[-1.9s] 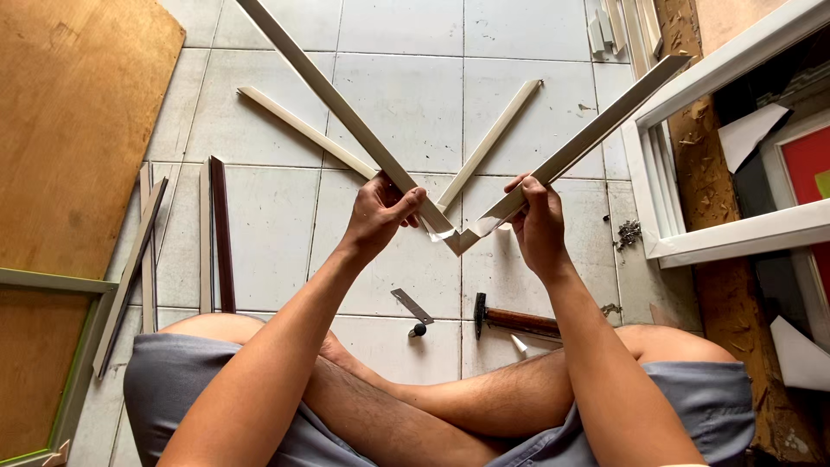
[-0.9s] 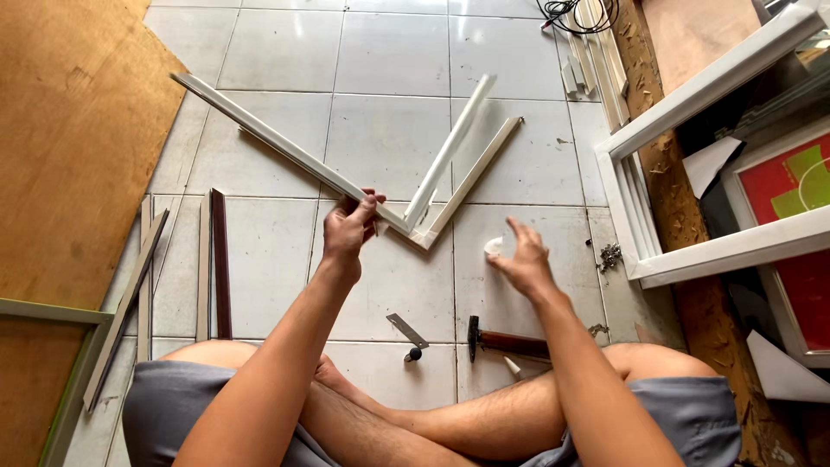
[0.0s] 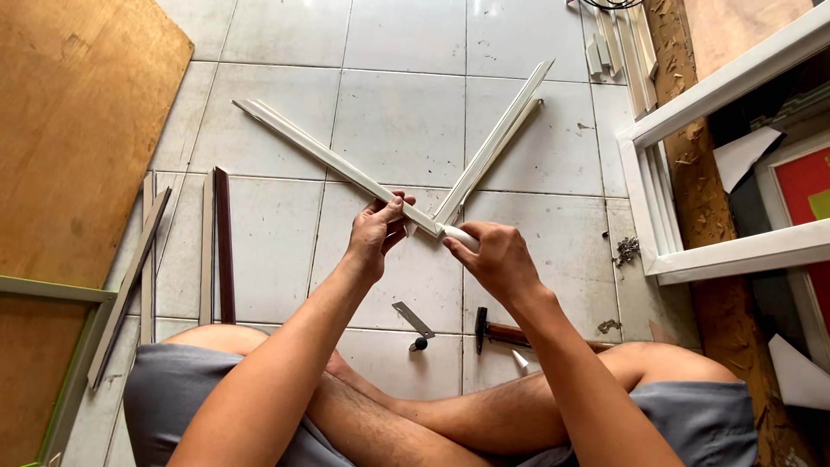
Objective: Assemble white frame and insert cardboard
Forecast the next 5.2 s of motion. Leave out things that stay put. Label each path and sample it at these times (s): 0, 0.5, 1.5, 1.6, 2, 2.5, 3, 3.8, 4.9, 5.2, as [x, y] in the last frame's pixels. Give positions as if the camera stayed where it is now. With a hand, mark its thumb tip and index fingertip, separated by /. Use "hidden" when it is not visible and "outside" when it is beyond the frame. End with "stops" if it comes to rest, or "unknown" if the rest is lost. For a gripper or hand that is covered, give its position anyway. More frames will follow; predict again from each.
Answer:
white L-shaped frame half: [495, 139] [497, 142] [499, 145] [498, 145] [496, 140] [508, 91] [528, 90] [514, 110] [518, 119] [514, 98]
small white glue bottle: [460, 237] [460, 238] [460, 237] [460, 239] [484, 217] [531, 235] stops
left hand: [402, 197]/[402, 191] [405, 197]/[405, 191] [405, 196]/[406, 191] [405, 197]/[404, 192] [401, 194]/[402, 188] [399, 189]/[401, 182] [404, 191]/[408, 183] [409, 196]/[409, 189] [420, 196]/[422, 190] [367, 168]/[377, 163]
right hand: [449, 238]/[453, 234] [447, 240]/[452, 237] [446, 239]/[451, 238] [448, 240]/[451, 240] [467, 211]/[473, 213] [524, 245]/[525, 227] [541, 189]/[535, 206] [496, 209]/[490, 207] [460, 226]/[476, 245] [586, 196]/[632, 149]

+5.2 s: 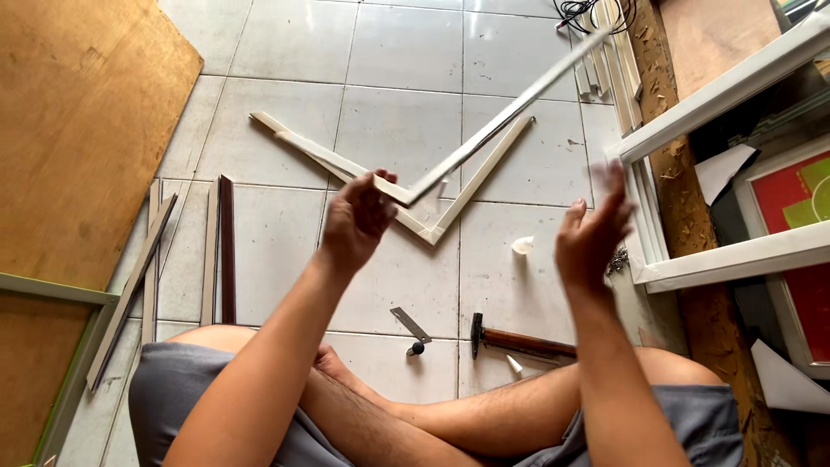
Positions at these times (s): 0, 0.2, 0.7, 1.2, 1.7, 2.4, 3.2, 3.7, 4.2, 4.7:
white L-shaped frame half: [508, 113] [532, 150] [488, 91] [415, 139] [368, 228] [363, 218] [386, 204] [373, 209] stops
left hand: [370, 176]/[380, 171] [333, 160]/[336, 162] [338, 142]/[361, 141] [428, 183]/[400, 173] [363, 243]/[380, 225] [362, 232]/[367, 208] [381, 222]/[386, 197] [362, 226]/[372, 200] stops
right hand: [577, 204]/[617, 161] [595, 180]/[741, 146] [549, 199]/[578, 222] [396, 279]/[393, 295] [595, 204]/[528, 206] [507, 253]/[512, 225] [564, 203]/[529, 193] [542, 200]/[542, 230] [529, 207]/[541, 213] [513, 229]/[521, 215]

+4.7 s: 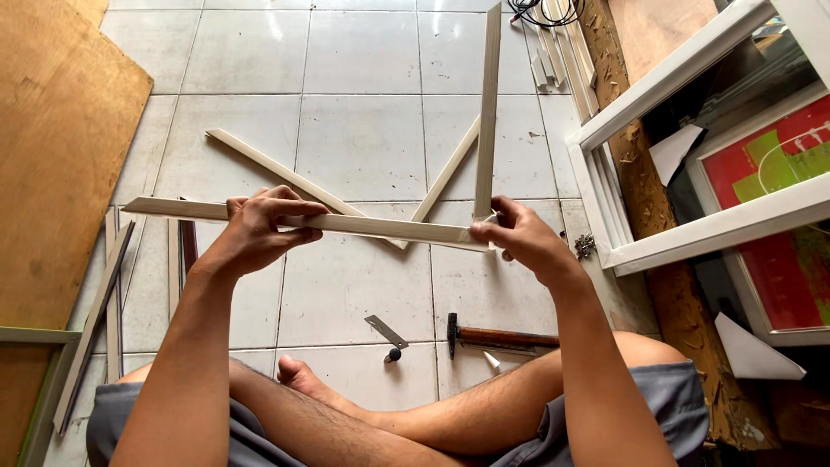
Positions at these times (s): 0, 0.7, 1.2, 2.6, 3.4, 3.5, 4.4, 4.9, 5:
white L-shaped frame half: [327, 223] [325, 220] [414, 79] [489, 134] [453, 168] stops
white L-shaped frame half: [403, 241] [403, 241] [403, 241] [356, 262] [219, 240] stops
left hand: [321, 238]/[327, 212] [320, 234]/[329, 208] [360, 165]/[366, 131] [378, 261]/[383, 242] [386, 280]/[397, 259] [394, 284]/[401, 265] [410, 249]/[399, 254] [386, 240]/[379, 245] [384, 240]/[377, 245]
right hand: [470, 225]/[479, 209] [478, 235]/[482, 216] [400, 272]/[384, 249] [472, 225]/[459, 232] [432, 249]/[432, 248] [433, 254]/[439, 252] [430, 238]/[411, 254] [404, 268]/[408, 258] [406, 266]/[410, 258]

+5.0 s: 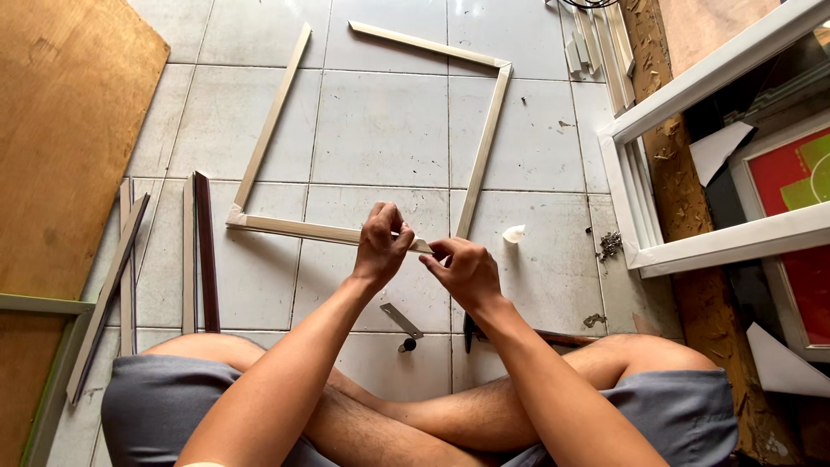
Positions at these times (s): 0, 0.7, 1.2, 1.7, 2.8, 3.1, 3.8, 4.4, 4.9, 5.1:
white L-shaped frame half: [482, 156] [482, 156] [468, 159] [468, 157] [470, 152] [470, 152] [471, 152] [478, 144] [456, 147] [456, 149]
left hand: [404, 227]/[397, 232] [408, 229]/[407, 218] [433, 244]/[436, 228] [430, 240]/[435, 228] [438, 254]/[432, 237] [438, 255]/[431, 240] [443, 258]/[433, 242] [427, 255]/[420, 231] [432, 255]/[430, 231] [433, 247]/[433, 243]
right hand: [427, 256]/[430, 248] [446, 272]/[473, 264] [436, 256]/[459, 251] [444, 252]/[459, 240] [447, 229]/[456, 223] [448, 230]/[456, 227] [452, 232]/[461, 232] [450, 229]/[452, 236] [439, 245]/[440, 248] [444, 247]/[439, 251]

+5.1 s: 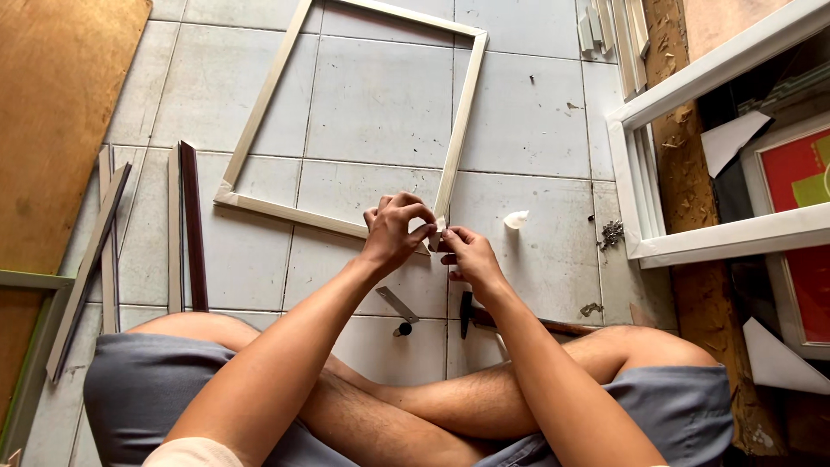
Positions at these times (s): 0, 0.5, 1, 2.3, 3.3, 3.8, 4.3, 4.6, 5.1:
white L-shaped frame half: [224, 195] [224, 195] [232, 178] [228, 191] stops
left hand: [432, 229]/[433, 225] [430, 235]/[427, 217] [419, 255]/[417, 236] [422, 255]/[416, 240] [423, 254]/[419, 238] [423, 257]/[434, 218] [421, 257]/[437, 226] stops
right hand: [443, 230]/[438, 233] [441, 229]/[440, 238] [433, 228]/[438, 239] [430, 228]/[442, 246] [435, 233]/[439, 247] [435, 234]/[438, 248] stops

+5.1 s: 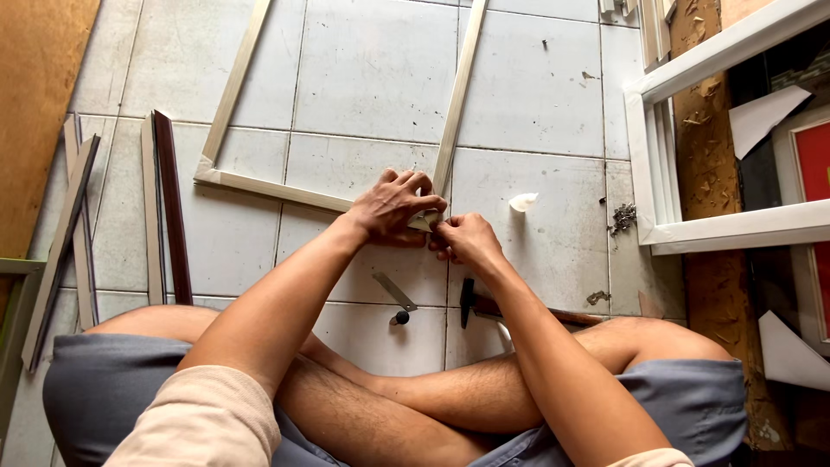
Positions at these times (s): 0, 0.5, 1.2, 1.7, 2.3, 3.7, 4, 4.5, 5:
white L-shaped frame half: [458, 101] [455, 98] [432, 78] [433, 88] stops
white L-shaped frame half: [205, 173] [204, 174] [197, 196] stops
small white glue bottle: [521, 202] [521, 202] [517, 201] [463, 228] [459, 232] [457, 232] [456, 231] [456, 229] [471, 217]
left hand: [421, 241]/[438, 208] [422, 238]/[432, 208] [422, 224]/[431, 198] stops
right hand: [437, 226]/[432, 235] [434, 222]/[432, 237] [506, 202]/[514, 197] [458, 237]/[465, 227] [457, 238]/[461, 231] [455, 237]/[460, 232] [455, 237]/[460, 232] [455, 237]/[459, 231] [469, 224]/[473, 217]

